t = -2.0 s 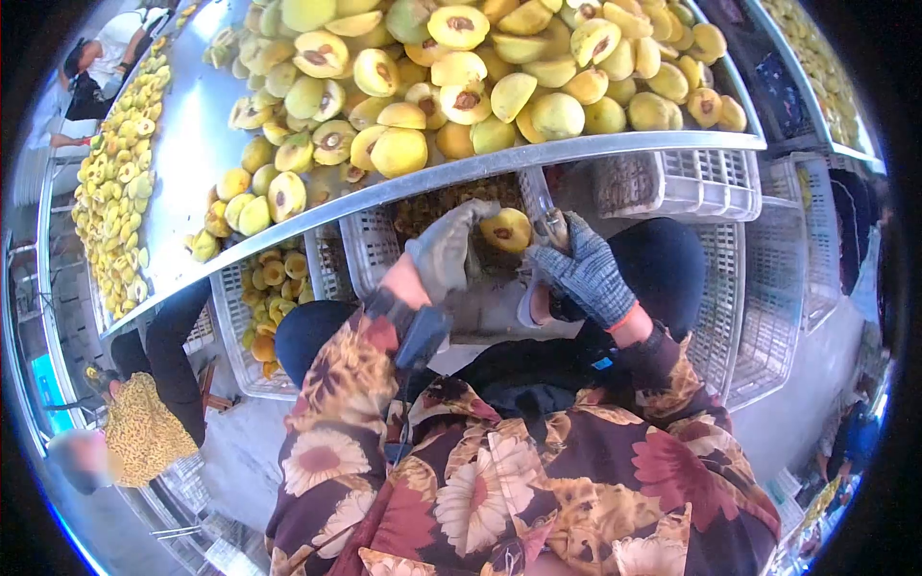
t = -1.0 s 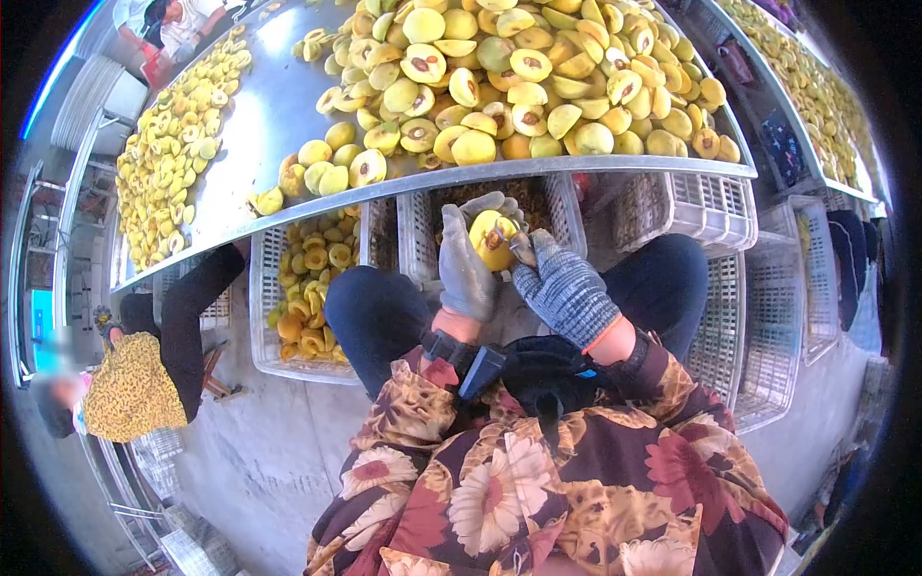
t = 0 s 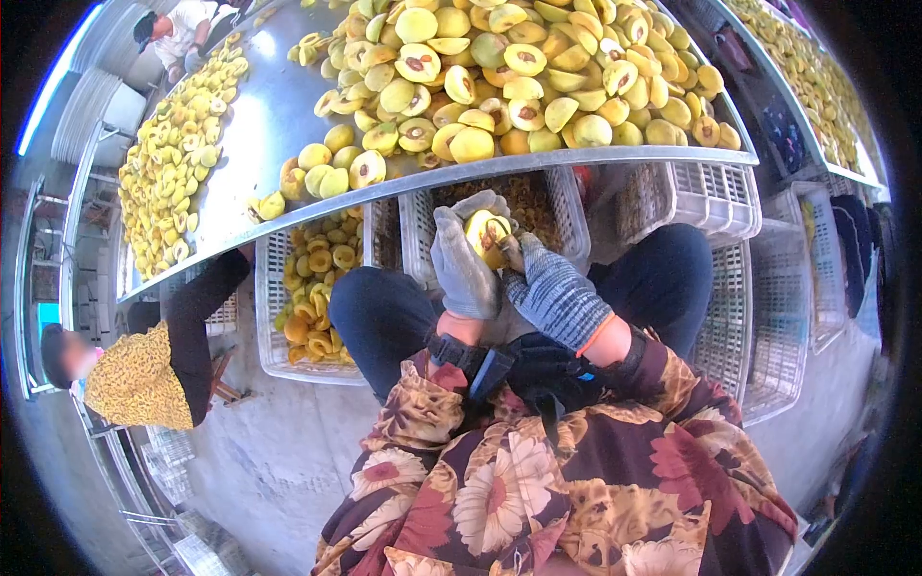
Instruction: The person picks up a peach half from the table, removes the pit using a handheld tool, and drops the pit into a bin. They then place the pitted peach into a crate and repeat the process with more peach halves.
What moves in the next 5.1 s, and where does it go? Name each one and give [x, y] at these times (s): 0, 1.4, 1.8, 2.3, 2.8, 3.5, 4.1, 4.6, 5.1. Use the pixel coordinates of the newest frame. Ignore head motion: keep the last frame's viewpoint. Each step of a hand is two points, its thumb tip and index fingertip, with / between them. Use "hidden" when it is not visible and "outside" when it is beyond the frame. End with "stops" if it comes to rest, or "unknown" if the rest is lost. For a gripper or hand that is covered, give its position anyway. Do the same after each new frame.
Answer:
metal pitting tool: [509, 248] [506, 265] [524, 247] [528, 232] [521, 227] [506, 259] [494, 263] [499, 261] [514, 219]
yellow peach half: [487, 236] [497, 237] [514, 220] [514, 202] [513, 193] [483, 232] [480, 235] [477, 233] [492, 254]
peach pit: [491, 236] [499, 241] [518, 222] [518, 207] [520, 195] [488, 234] [483, 236] [481, 237] [500, 210]
left hand: [434, 212]/[486, 200] [459, 193]/[507, 207] [494, 234]/[494, 224] [500, 220]/[495, 222] [498, 211]/[495, 199] [445, 195]/[496, 199] [417, 196]/[480, 205] [411, 195]/[471, 203] [442, 215]/[485, 221]
right hand: [505, 276]/[520, 252] [501, 298]/[495, 289] [517, 274]/[517, 262] [543, 250]/[547, 232] [515, 256]/[524, 223] [502, 290]/[498, 271] [496, 305]/[491, 300] [498, 283]/[510, 254] [532, 233]/[531, 218]

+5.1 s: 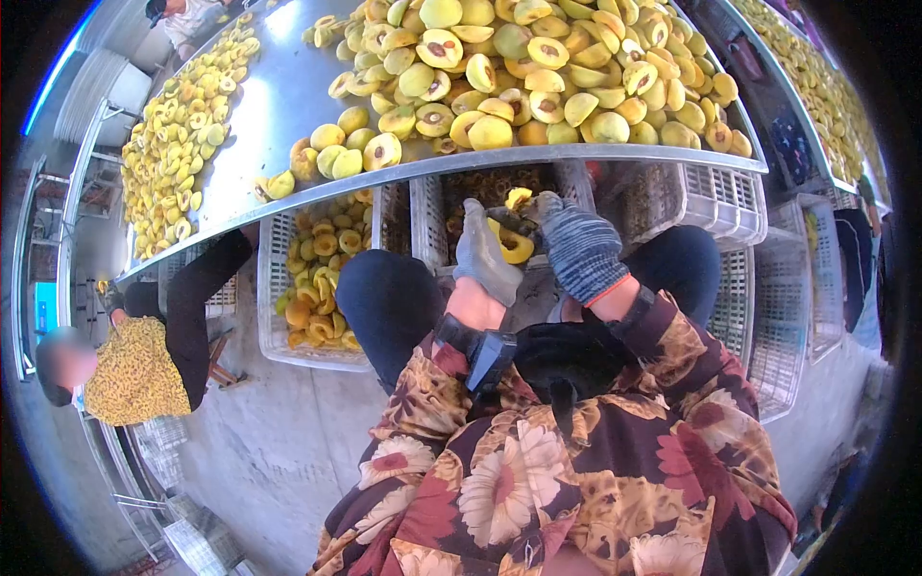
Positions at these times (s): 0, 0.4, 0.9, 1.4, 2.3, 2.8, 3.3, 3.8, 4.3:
metal pitting tool: [532, 209] [556, 235] [561, 256] [568, 255] [557, 212] [557, 246] [565, 243] [562, 175] [513, 208]
yellow peach half: [509, 242] [462, 236] hidden hidden hidden hidden hidden hidden hidden
yellow peach half: [490, 134] [490, 134] [490, 134] [490, 134] [464, 152] hidden hidden hidden hidden
yellow peach half: hidden hidden hidden hidden [471, 121] [471, 121] [489, 120] [501, 199] [499, 216]
left hand: [461, 201]/[503, 209] [407, 200]/[462, 189] [269, 226]/[249, 229] [439, 127]/[419, 119] [422, 139]/[471, 126] [434, 130]/[408, 104] [483, 137]/[466, 118] [492, 187]/[500, 168] [491, 191]/[511, 173]
right hand: [550, 223]/[549, 209] [566, 242]/[567, 231] [563, 272]/[569, 250] [562, 269]/[571, 245] [556, 227]/[569, 212] [556, 258]/[565, 239] [562, 255]/[571, 241] [551, 200]/[561, 172] [517, 225]/[522, 191]

